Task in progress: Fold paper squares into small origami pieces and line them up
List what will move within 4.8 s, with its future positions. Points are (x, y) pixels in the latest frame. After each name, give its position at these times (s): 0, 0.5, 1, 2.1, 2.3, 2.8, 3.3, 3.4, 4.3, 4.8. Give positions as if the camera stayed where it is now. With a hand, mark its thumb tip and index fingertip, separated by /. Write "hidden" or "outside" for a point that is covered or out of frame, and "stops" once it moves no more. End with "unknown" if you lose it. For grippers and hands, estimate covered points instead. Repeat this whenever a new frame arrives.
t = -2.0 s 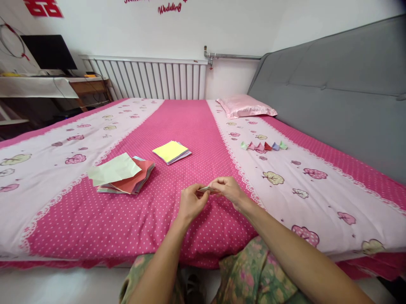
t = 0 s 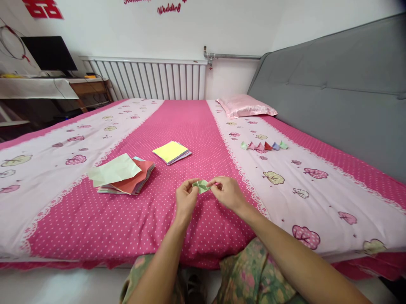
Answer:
light green origami piece: (202, 186) (204, 187) (201, 187) (207, 192) stops
left hand: (198, 189)/(200, 181) (202, 187)/(201, 181) (201, 185)/(198, 181) (210, 192)/(206, 186) (211, 194)/(206, 187) (211, 194)/(206, 187) (209, 193)/(205, 186) (208, 193)/(204, 186) (209, 192)/(206, 188) (203, 191)/(202, 187)
right hand: (213, 186)/(206, 187) (207, 192)/(204, 189) (207, 189)/(203, 187) (211, 191)/(214, 189) (211, 192)/(213, 189) (209, 188)/(209, 187) (208, 188)/(205, 185) (207, 190)/(205, 185) (209, 193)/(207, 186) (209, 197)/(206, 189)

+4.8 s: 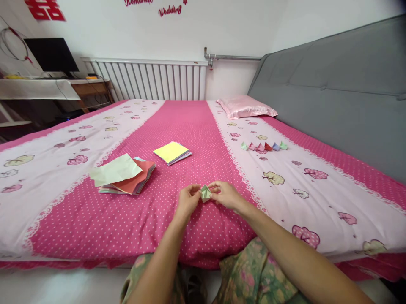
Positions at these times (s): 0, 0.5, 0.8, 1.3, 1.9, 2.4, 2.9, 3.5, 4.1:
left hand: (203, 191)/(203, 187) (209, 193)/(206, 193) (208, 195)/(204, 194) (203, 194)/(201, 195) (201, 194)/(201, 195) (201, 196)/(203, 198) stops
right hand: (209, 197)/(207, 189) (213, 192)/(204, 186) (212, 192)/(204, 191) (208, 193)/(208, 196) (210, 194)/(210, 199) (206, 195)/(208, 198) (207, 196)/(207, 198) (212, 195)/(211, 198) (212, 194)/(212, 198)

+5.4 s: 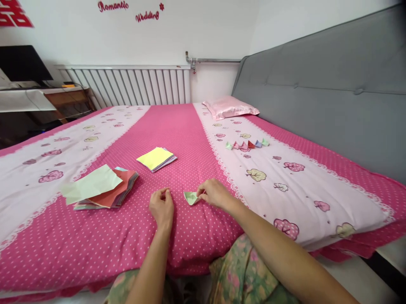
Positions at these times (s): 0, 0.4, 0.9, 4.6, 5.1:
light green origami piece: (191, 198) (221, 165) (270, 141) stops
left hand: (169, 191)/(169, 190) (174, 190)/(173, 190) (247, 185)/(239, 172) unknown
right hand: (200, 196)/(197, 196) (231, 166)/(230, 165) (277, 142)/(275, 141) (291, 209)/(291, 197) (291, 208)/(291, 197)

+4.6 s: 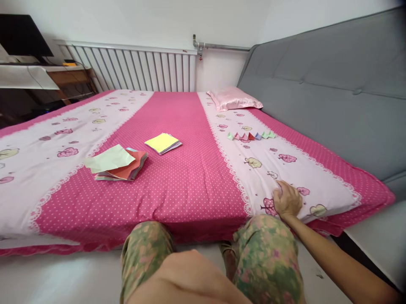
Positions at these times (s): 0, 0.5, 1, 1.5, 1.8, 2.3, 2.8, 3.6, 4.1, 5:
right hand: (277, 189)/(278, 180) (277, 189)/(278, 180) (277, 189)/(278, 180) (249, 146)/(249, 142) (202, 118)/(204, 114) (197, 139)/(197, 140) stops

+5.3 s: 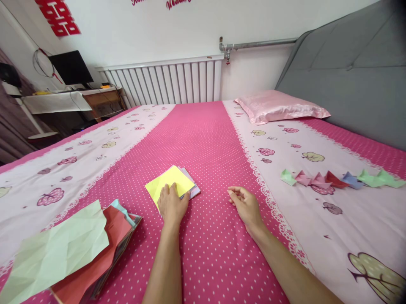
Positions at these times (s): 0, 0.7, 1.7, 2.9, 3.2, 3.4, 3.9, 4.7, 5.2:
left hand: (187, 191)/(174, 184) (186, 192)/(173, 184) (186, 192)/(174, 184) (184, 190)/(175, 185) (186, 194)/(177, 189) (186, 195)/(180, 193) (185, 196)/(171, 190) (182, 197)/(171, 192) (180, 195)/(172, 192)

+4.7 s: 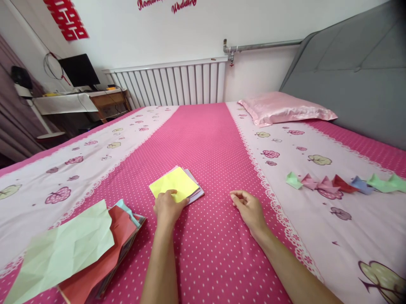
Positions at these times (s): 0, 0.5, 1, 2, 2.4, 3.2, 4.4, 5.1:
yellow paper square: (174, 186) (174, 186) (174, 186) (170, 184) (204, 161) (246, 201) stops
left hand: (186, 198)/(175, 193) (184, 196)/(176, 192) (185, 202)/(175, 192) (175, 192)/(176, 195) (202, 186)/(206, 180) (238, 216)/(236, 197) (242, 218)/(223, 197) (231, 206)/(216, 192)
right hand: (233, 194)/(231, 193) (233, 195)/(231, 194) (233, 195)/(231, 194) (233, 195)/(231, 195) (245, 187)/(243, 183) (226, 201)/(223, 187) (228, 197)/(227, 184) (253, 192)/(257, 190)

